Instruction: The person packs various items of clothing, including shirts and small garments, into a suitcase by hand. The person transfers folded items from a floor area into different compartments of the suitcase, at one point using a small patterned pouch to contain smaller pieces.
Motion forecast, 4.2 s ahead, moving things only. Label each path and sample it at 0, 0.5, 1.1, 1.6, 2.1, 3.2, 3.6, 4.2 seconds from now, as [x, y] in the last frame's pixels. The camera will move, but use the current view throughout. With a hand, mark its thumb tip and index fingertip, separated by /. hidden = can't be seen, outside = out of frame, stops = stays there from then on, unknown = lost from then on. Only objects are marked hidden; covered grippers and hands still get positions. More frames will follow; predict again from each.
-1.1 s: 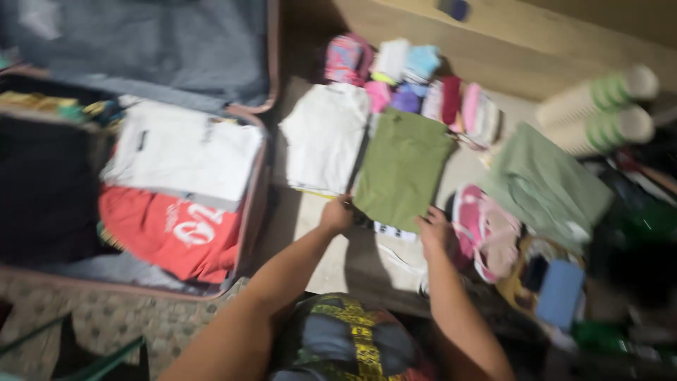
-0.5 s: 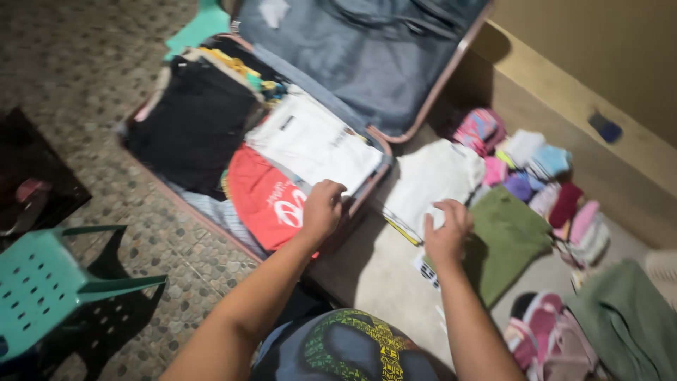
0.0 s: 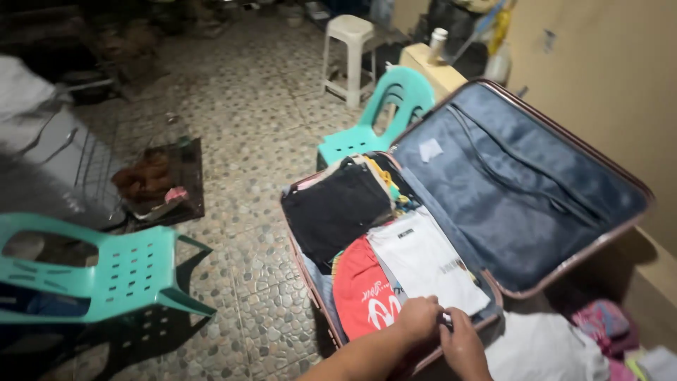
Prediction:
white folded T-shirt with black label: [426, 265] [431, 289] [428, 287] [547, 359] outside outside stops
gray Aeropostale 1987 T-shirt: hidden [420, 245] [420, 245] [420, 245] [420, 245] [420, 245] [406, 240] [399, 274]
left hand: [439, 322]/[441, 316] [422, 332]/[429, 313] [421, 304]/[425, 299] [541, 337]/[546, 309] outside [393, 293]/[377, 287] [408, 286]/[387, 281] [365, 291]/[376, 293]
right hand: [440, 324]/[445, 309] [470, 288]/[459, 291] [447, 286]/[442, 281] outside/[616, 368] outside outside [422, 301]/[433, 288] [466, 280]/[421, 283]

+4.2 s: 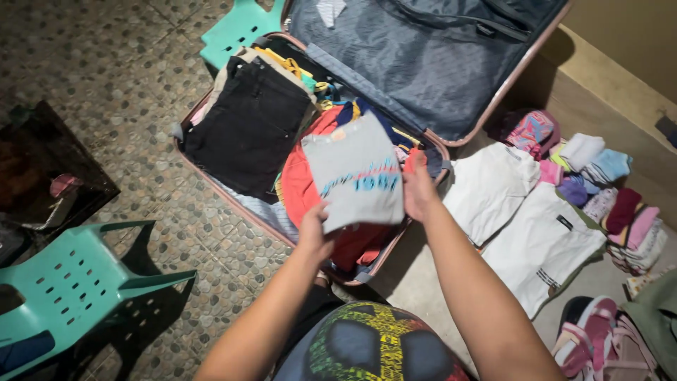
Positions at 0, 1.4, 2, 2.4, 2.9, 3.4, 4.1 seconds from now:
gray Aeropostale 1987 T-shirt: [354, 175] [524, 193] [492, 197] [498, 189] stops
small pink floral garment: hidden [362, 154] [362, 154] [362, 154] [362, 154] [358, 140] [345, 168]
left hand: [328, 204]/[339, 200] [485, 195]/[482, 162] [436, 226]/[433, 215] [364, 201]/[367, 189] [333, 227]/[331, 206] [340, 202]/[341, 199] [326, 211]/[328, 193]
right hand: [422, 155]/[381, 172] [518, 225]/[522, 217] [488, 225]/[495, 219] [501, 199]/[523, 191] [358, 192]/[363, 159] [367, 160]/[368, 158] [366, 171]/[382, 169]

